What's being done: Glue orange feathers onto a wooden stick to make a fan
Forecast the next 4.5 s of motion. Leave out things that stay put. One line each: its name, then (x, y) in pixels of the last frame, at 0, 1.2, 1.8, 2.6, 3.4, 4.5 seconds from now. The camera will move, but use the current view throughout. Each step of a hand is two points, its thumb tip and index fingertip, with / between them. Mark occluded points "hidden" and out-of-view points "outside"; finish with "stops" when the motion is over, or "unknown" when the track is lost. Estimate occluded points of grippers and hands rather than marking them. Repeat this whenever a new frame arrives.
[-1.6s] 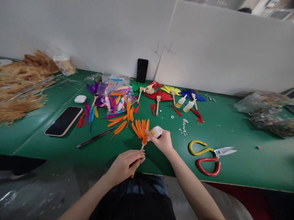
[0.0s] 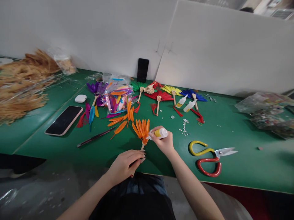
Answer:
white glue bottle with yellow label: (159, 133) (152, 134) stops
right hand: (149, 134)/(152, 134) (142, 137)/(146, 139) (143, 137)/(147, 139) (142, 138)/(146, 139) (143, 137)/(148, 140) (143, 137)/(147, 138)

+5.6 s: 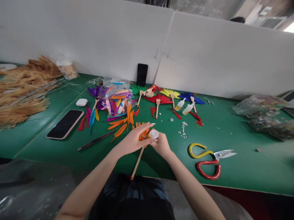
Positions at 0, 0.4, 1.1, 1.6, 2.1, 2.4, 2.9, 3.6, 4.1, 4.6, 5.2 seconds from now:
white glue bottle with yellow label: (153, 134) (152, 135) (153, 134) (152, 134) (153, 134) (156, 133) (155, 133) (168, 133) (159, 142) (158, 130) (169, 132)
orange feather fan on wooden stick: (144, 146) (144, 146) (144, 146) (144, 146) (144, 146) (144, 146) (144, 143) (144, 145) (143, 155) stops
left hand: (154, 140)/(156, 125) (155, 139)/(159, 128) (156, 139)/(159, 128) (157, 139)/(158, 128) (149, 135)/(149, 120) (135, 143)/(138, 141) (137, 168)/(144, 161) (136, 168)/(144, 161) (153, 131)/(156, 126) (163, 134)/(161, 126) (120, 135)/(115, 132)
right hand: (145, 137)/(149, 140) (145, 137)/(150, 141) (146, 137)/(150, 141) (146, 137)/(149, 140) (144, 136)/(150, 140) (147, 134)/(152, 138) (146, 134)/(150, 137) (170, 129)/(161, 129) (150, 141)/(155, 127) (152, 141)/(150, 133) (161, 133)/(165, 131)

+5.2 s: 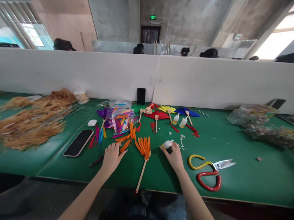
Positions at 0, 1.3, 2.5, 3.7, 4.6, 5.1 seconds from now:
orange feather: (125, 146) (151, 155) (155, 155) (154, 152) stops
left hand: (125, 150)/(121, 148) (149, 155)/(146, 162) (127, 178)/(142, 173) (141, 171)/(147, 156) (145, 179)/(149, 160) (144, 176)/(148, 158)
right hand: (161, 146)/(165, 144) (156, 156)/(152, 159) (159, 149)/(157, 148) (158, 146)/(154, 143) (157, 146)/(154, 140) (157, 146)/(153, 140)

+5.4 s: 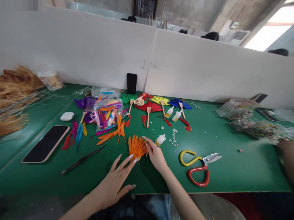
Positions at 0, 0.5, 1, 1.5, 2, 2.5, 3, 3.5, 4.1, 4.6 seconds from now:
left hand: (132, 182)/(138, 162) (132, 180)/(137, 160) (130, 181)/(134, 160) (134, 187)/(138, 162) (132, 185)/(138, 162) (132, 184)/(138, 162) (131, 183)/(137, 161) (125, 173)/(128, 154) (125, 133)/(116, 136) (119, 127)/(117, 128)
right hand: (148, 144)/(143, 138) (147, 144)/(145, 137) (146, 144)/(146, 137) (147, 144)/(146, 137) (146, 144)/(146, 136) (146, 143)/(146, 136) (145, 143)/(146, 135) (153, 156)/(154, 147) (156, 163)/(154, 163) (156, 162)/(154, 161)

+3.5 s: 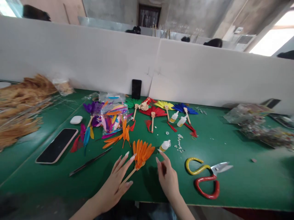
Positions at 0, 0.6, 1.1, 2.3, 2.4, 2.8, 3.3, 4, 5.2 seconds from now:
orange feather: (124, 126) (124, 126) (123, 124) (117, 125) (116, 125) (119, 123) (131, 131) (142, 129) (139, 158)
small bunch of orange feathers: hidden hidden (125, 132) (115, 128) (114, 127) (116, 124) (126, 131) (115, 124) (124, 129)
left hand: (130, 178)/(133, 158) (129, 137)/(121, 139) (124, 130)/(122, 131) (119, 132)/(117, 125) (119, 131)/(118, 127) (122, 128)/(120, 135) (133, 138)/(132, 140) (120, 125)/(115, 132) (129, 132)/(129, 137)
right hand: (158, 162)/(159, 152) (161, 169)/(159, 168) (161, 168)/(159, 166) (160, 170)/(158, 167) (160, 169)/(157, 166) (161, 168)/(158, 165) (126, 147)/(128, 149) (138, 136)/(137, 144) (130, 146)/(131, 151)

